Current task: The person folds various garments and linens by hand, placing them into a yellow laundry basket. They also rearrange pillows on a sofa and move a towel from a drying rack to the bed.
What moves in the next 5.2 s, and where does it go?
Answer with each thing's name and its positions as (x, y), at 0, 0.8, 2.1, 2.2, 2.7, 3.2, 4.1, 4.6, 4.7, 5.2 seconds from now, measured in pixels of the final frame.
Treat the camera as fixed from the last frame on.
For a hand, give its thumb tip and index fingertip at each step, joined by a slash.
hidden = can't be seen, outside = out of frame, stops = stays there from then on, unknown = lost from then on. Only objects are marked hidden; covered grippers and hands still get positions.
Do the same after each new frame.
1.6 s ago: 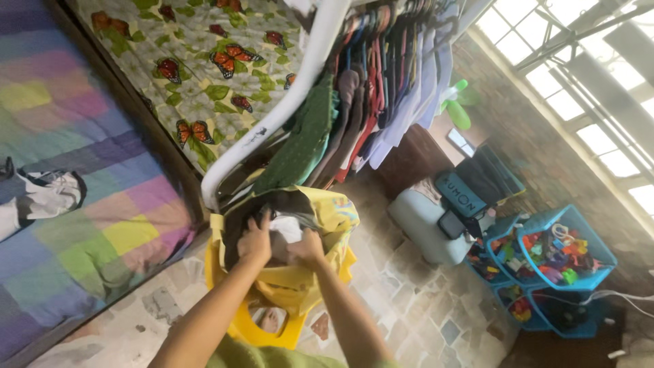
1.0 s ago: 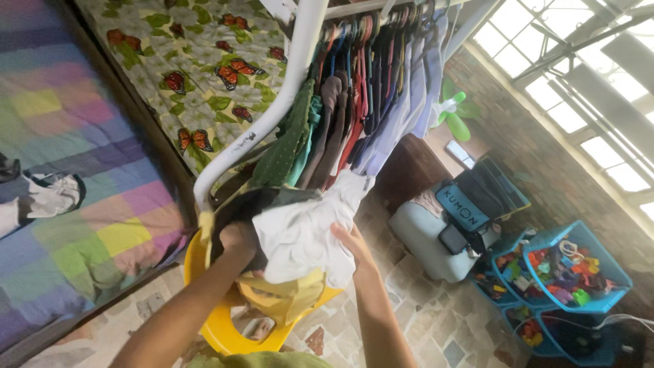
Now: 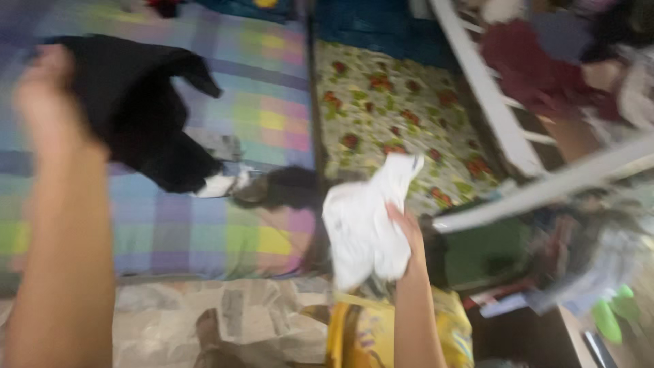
yellow tote bag: (393, 332) hidden (403, 307) (404, 304) (381, 300) (358, 312) (358, 312) (358, 312) (358, 312) outside
black garment: (138, 107) (119, 98) (119, 98) (119, 98) (119, 98) (119, 98) (119, 98) (119, 98) (119, 98) hidden
small white garment: (368, 225) (150, 83) hidden hidden hidden hidden outside stops
long off-white garment: hidden hidden hidden hidden hidden (390, 293) (289, 97) (147, 42) (157, 57) hidden
bright pink garment: hidden hidden (444, 268) (444, 268) (444, 268) (403, 276) (326, 189) (320, 201) (323, 211) (333, 222)
left hand: (52, 48)/(76, 39) (127, 90)/(119, 76) (405, 317)/(412, 323) (379, 327)/(384, 330) (358, 287)/(359, 273) (377, 294)/(391, 277) (258, 38)/(243, 35) (212, 38)/(193, 10) (228, 76)/(222, 74) (332, 230)/(335, 224)
right hand: (387, 203)/(378, 199) (205, 58)/(211, 61) (379, 318)/(389, 319) (368, 321)/(382, 322) (385, 300)/(400, 293) (394, 316)/(399, 302) (361, 157)/(347, 133) (333, 213)/(327, 202) (331, 227)/(333, 218) (400, 321)/(410, 329)

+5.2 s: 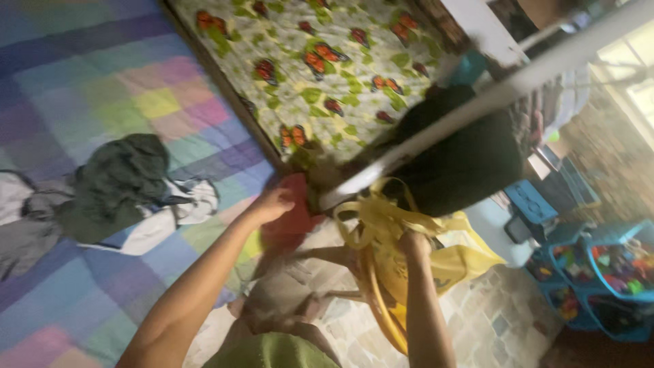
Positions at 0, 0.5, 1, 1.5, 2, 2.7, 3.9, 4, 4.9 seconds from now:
yellow tote bag: (434, 254) (399, 252) (411, 239) (403, 228) (427, 272) outside outside outside (429, 271)
dark speckled garment: hidden hidden (429, 233) (395, 223) (464, 303) outside outside stops
small blue garment: hidden hidden hidden hidden (370, 342) outside stops
left hand: (293, 203)/(290, 191) (399, 257)/(402, 252) (426, 211)/(445, 206) (412, 192)/(417, 191) (460, 273)/(466, 283) outside outside outside (378, 257)/(400, 242)
right hand: (397, 234)/(406, 233) (402, 283)/(411, 281) (404, 236)/(411, 229) (377, 219)/(385, 214) outside outside outside outside (398, 256)/(399, 248)

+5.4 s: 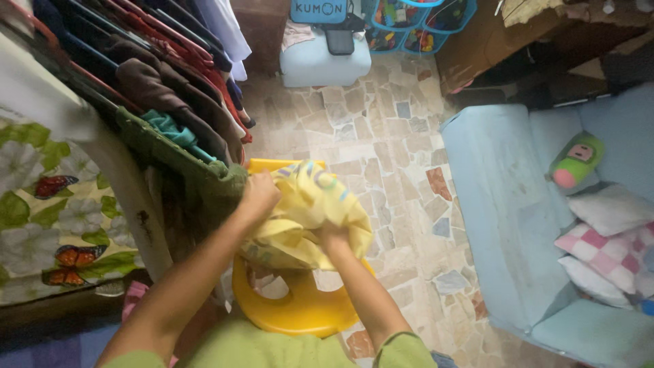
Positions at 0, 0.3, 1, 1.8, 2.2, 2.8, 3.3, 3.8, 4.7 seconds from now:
yellow tote bag: (305, 217) (306, 203) (314, 212) (406, 239) (406, 239) (406, 239) (406, 239) (406, 239) (391, 201)
teal garment: hidden hidden hidden (649, 299) outside outside outside hidden hidden
white garment with dark trim: hidden hidden hidden (541, 215) (588, 345) outside outside stops
left hand: (271, 187)/(268, 186) (262, 179)/(254, 173) (257, 174)/(252, 173) (542, 219)/(546, 204) (635, 313)/(637, 298) outside outside (421, 207)/(410, 185) (382, 188)/(366, 155)
right hand: (314, 233)/(310, 217) (269, 217)/(267, 196) (298, 218)/(297, 203) (651, 301)/(643, 291) outside outside outside (470, 223)/(467, 218) (378, 175)/(374, 166)

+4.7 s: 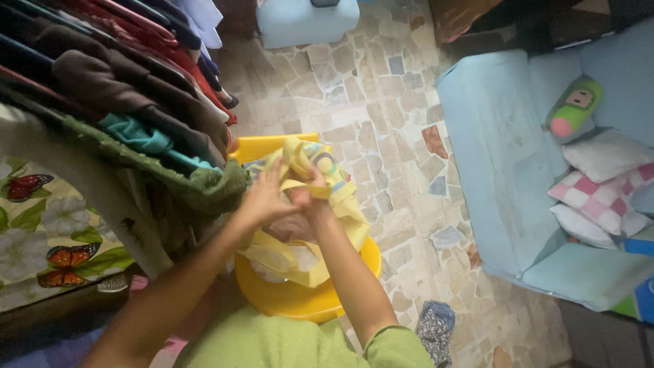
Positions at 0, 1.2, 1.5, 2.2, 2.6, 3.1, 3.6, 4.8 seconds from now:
yellow tote bag: (305, 213) (307, 203) (300, 207) (289, 213) (290, 226) (310, 259) (270, 238) (312, 247)
small rolled cream sock: hidden hidden hidden hidden hidden (386, 212) (378, 186) (378, 186)
lilac garment: (291, 227) (291, 227) (291, 227) (291, 227) (291, 227) (291, 227) (291, 227) (519, 251)
gray garment: hidden hidden hidden hidden hidden (275, 254) (237, 243) (447, 288)
left hand: (290, 200)/(271, 159) (266, 177)/(250, 152) (257, 182)/(241, 155) (243, 186)/(231, 158) (253, 191)/(233, 158) (346, 251)/(347, 242) (251, 226)/(243, 222) (532, 223)/(501, 217)
right hand: (298, 178)/(296, 165) (262, 204)/(266, 196) (255, 206)/(258, 198) (266, 212)/(267, 204) (310, 224)/(305, 209) (445, 266)/(456, 255) (297, 268)/(292, 262) (588, 265)/(595, 263)

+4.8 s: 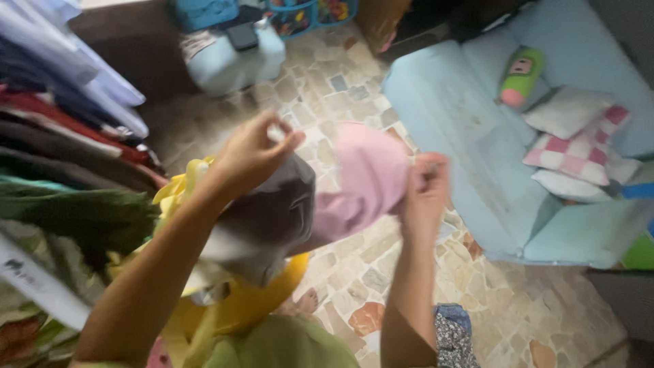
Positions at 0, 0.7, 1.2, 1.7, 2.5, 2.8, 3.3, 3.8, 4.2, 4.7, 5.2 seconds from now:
yellow tote bag: (184, 256) (184, 256) (184, 256) (184, 256) (225, 215) (226, 210) (229, 193) (239, 194) (369, 168) (470, 321) outside
lilac garment: (363, 179) (497, 281) (591, 265) (497, 268) (396, 228) stops
gray garment: (266, 215) (472, 212) (639, 254) (469, 238) (475, 252) stops
left hand: (297, 137)/(292, 144) outside (568, 215)/(550, 193) (392, 190)/(394, 185) (221, 238)/(221, 202) (209, 238)/(209, 223) (208, 247)/(203, 233) (214, 192)/(219, 179) (370, 173)/(372, 150) (460, 289)/(462, 275) (498, 294)/(498, 282)
right hand: (411, 169)/(418, 166) (581, 199)/(575, 203) outside (553, 237)/(562, 227) (233, 253)/(234, 252) (225, 237)/(230, 235) (212, 211)/(219, 206) (255, 204)/(259, 206) (423, 217)/(421, 212) (488, 343)/(508, 355) (507, 356)/outside

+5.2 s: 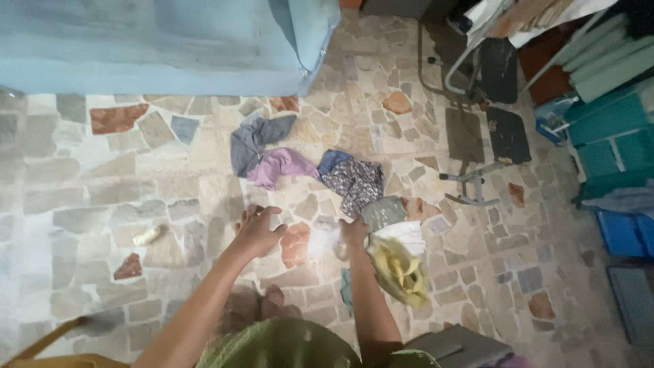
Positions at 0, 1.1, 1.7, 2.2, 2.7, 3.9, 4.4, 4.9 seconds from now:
left hand: (285, 229)/(278, 211) (190, 55)/(181, 44) (208, 19)/(204, 12) (234, 3)/outside outside outside (40, 28)/(35, 26) outside
right hand: (338, 217)/(356, 209) (217, 30)/(217, 26) outside outside outside outside (59, 10)/(73, 22) outside

